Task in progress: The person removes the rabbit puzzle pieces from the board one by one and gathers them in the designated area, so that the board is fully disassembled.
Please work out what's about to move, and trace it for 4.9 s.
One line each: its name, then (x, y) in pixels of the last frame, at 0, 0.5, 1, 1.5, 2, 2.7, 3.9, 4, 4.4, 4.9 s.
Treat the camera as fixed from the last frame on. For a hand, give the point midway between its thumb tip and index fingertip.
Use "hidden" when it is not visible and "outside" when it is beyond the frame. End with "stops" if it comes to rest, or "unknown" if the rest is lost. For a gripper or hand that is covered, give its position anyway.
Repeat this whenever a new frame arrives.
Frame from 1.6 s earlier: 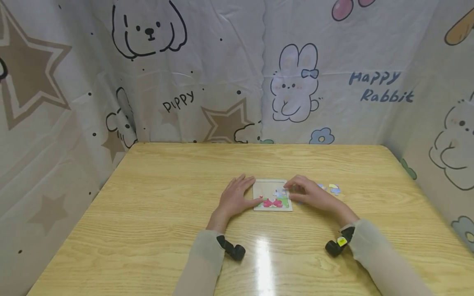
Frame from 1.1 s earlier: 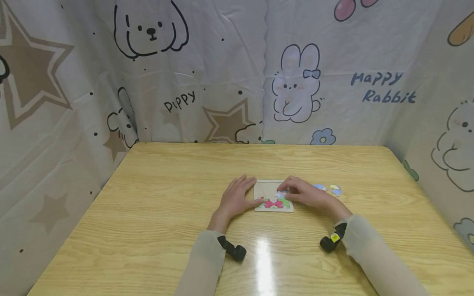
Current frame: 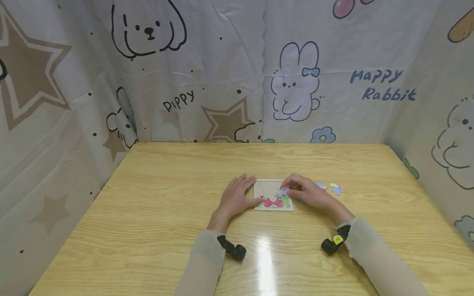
light blue and white puzzle piece: (282, 192) (288, 192) (303, 194) (320, 197) (334, 199) (340, 200) stops
right hand: (282, 188) (288, 187) (302, 189) (317, 191) (331, 192) (338, 193) (337, 195) (337, 195) (334, 193) (299, 191)

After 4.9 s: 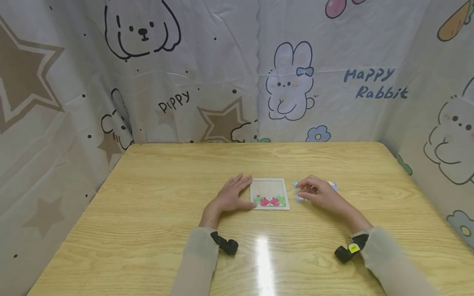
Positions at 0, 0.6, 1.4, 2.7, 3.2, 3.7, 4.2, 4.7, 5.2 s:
green puzzle corner piece with red spots: (258, 201) (258, 201) (258, 200) (263, 200) (277, 202) (290, 206) (299, 210) (303, 212) (303, 213)
right hand: (295, 190) (265, 194) (257, 197) (263, 194) (276, 196) (289, 200) (297, 203) (301, 206) (302, 207)

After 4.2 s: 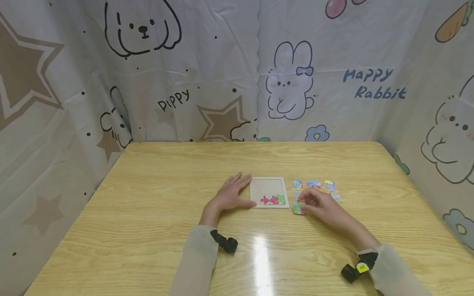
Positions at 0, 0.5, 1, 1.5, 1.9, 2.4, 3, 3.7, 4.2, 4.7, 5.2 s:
red and pink puzzle piece: (269, 200) (269, 200) (269, 200) (269, 200) (269, 200) (269, 200) (266, 199) (267, 199) (274, 199) (289, 202) (305, 206)
right hand: (297, 202) (300, 204) (301, 206) (299, 205) (287, 202) (269, 195) (265, 197) (267, 195) (273, 195) (288, 198) (304, 201)

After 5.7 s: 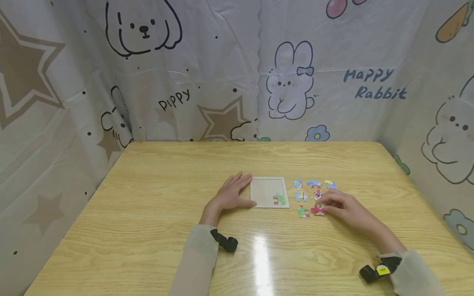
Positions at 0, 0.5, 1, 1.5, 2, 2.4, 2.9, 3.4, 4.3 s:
green puzzle corner piece with pink edge: (279, 199) (279, 199) (279, 199) (279, 199) (279, 199) (279, 199) (279, 199) (279, 198) (296, 199)
right hand: (317, 204) (321, 206) (320, 206) (313, 203) (290, 197) (279, 196) (277, 196) (279, 194) (296, 193)

